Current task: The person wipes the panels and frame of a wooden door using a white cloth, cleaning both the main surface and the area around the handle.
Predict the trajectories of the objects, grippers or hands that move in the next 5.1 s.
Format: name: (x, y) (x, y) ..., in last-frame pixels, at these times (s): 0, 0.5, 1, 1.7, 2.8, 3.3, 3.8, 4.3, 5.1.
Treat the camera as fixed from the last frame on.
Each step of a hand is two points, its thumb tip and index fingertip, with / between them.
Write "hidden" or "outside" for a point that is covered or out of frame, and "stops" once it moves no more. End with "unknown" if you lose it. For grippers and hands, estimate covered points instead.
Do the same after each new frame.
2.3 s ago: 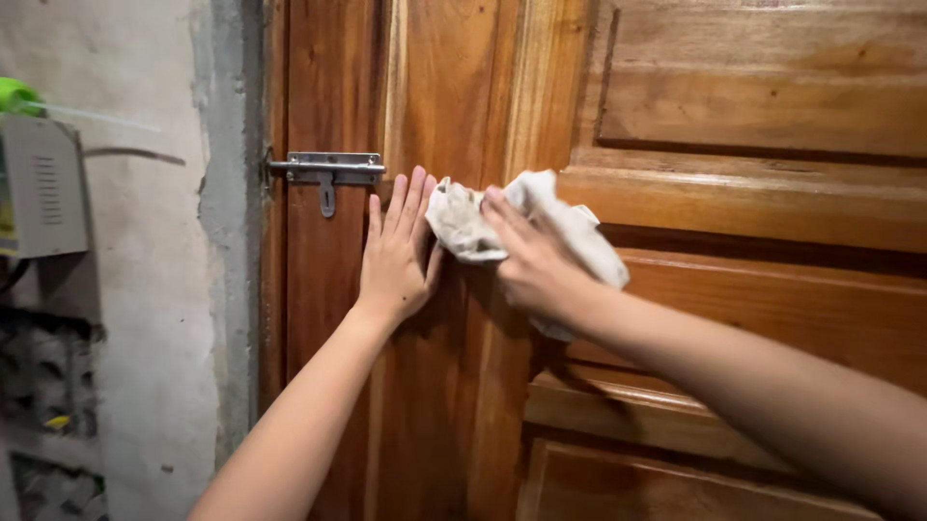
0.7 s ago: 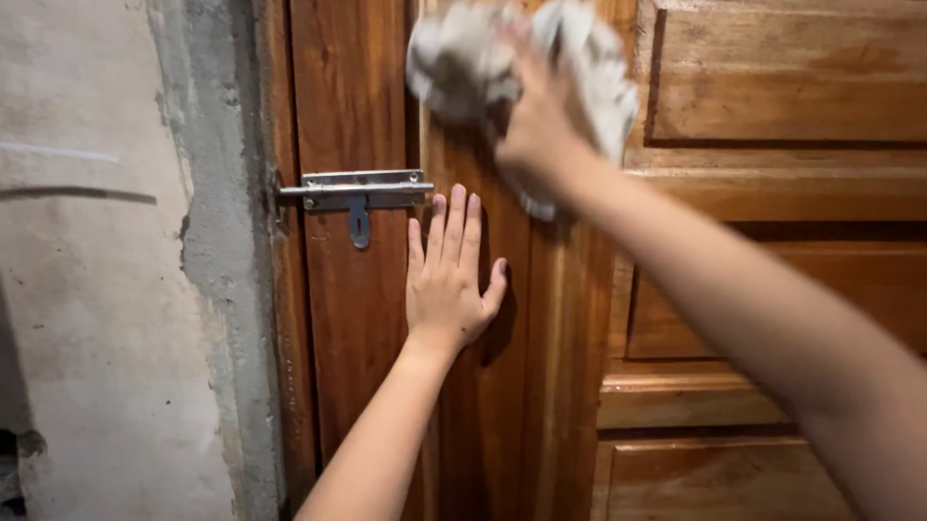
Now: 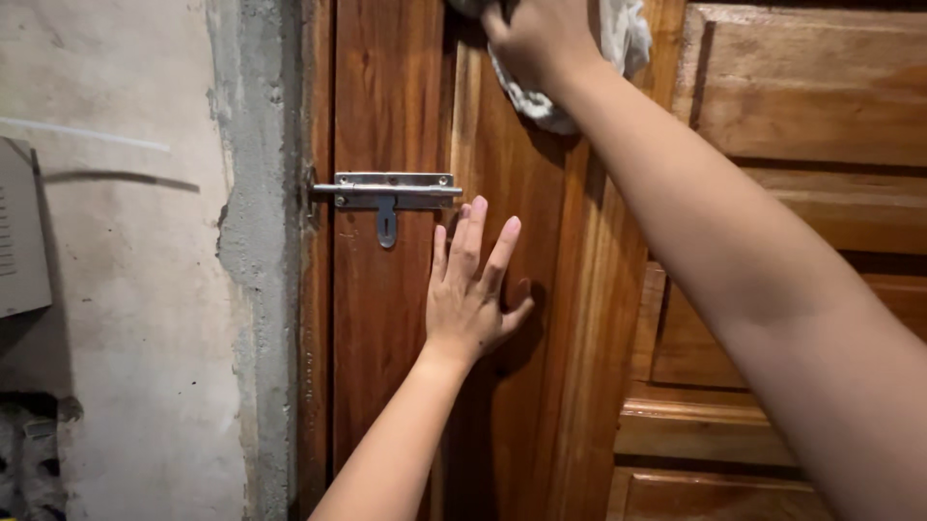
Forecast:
white cloth: (529, 143) (514, 179) outside (880, 28) outside (707, 189) outside (767, 216) (841, 218)
left hand: (526, 282)/(513, 221) (527, 287)/(507, 225) (523, 276)/(517, 210) (590, 223)/(587, 153) (656, 185)/(631, 110) (625, 206)/(621, 142) (678, 244)/(677, 196) (650, 246)/(662, 210) (621, 243)/(641, 211)

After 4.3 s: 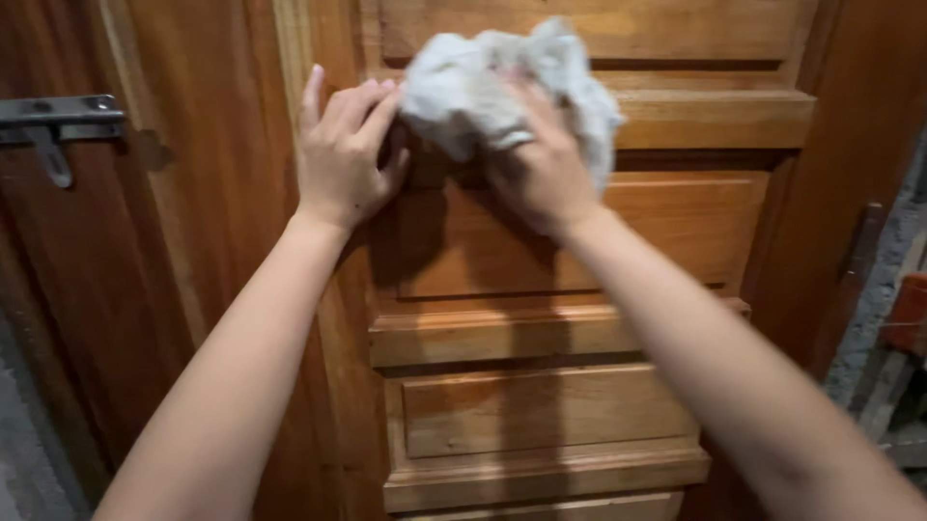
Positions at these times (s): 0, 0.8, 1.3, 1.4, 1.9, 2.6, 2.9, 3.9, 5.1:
white cloth: (507, 98) (573, 96) (779, 107) (756, 110) (498, 101) (660, 83) (698, 84) (796, 67) outside
left hand: (397, 137)/(397, 98) (372, 136)/(385, 100) (389, 131)/(396, 91) (392, 131)/(395, 92) (397, 145)/(401, 103) (525, 165)/(512, 90) (524, 172)/(508, 95) (526, 172)/(511, 95) (487, 36)/outside
right hand: (496, 147)/(487, 118) (541, 134)/(568, 78) (714, 104)/(760, 74) (697, 89)/(732, 58) (478, 165)/(485, 107) (601, 121)/(650, 69) (651, 134)/(688, 68) (717, 105)/(746, 64) outside

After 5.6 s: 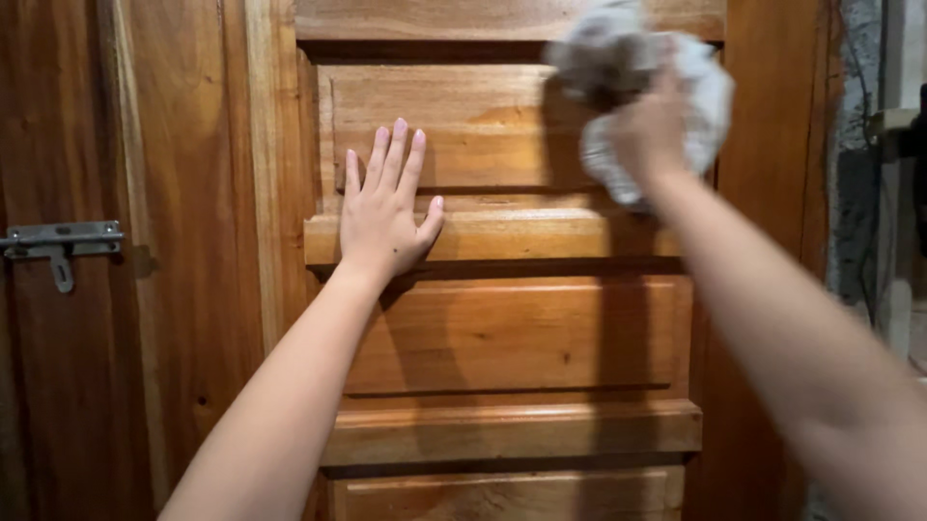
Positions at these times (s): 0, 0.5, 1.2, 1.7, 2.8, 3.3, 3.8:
white cloth: (645, 90) (583, 70) (614, 91) (689, 130) (402, 429) (583, 432) (510, 450)
left hand: (438, 201)/(417, 131) (440, 200)/(419, 129) (434, 208)/(417, 142) (434, 209)/(418, 144) (431, 320)/(442, 278) (429, 333)/(438, 285) (423, 336)/(432, 286)
right hand: (626, 110)/(618, 96) (558, 47)/(565, 34) (603, 81)/(594, 78) (679, 150)/(688, 127) (386, 468)/(373, 432) (592, 498)/(581, 461) (499, 505)/(484, 472)

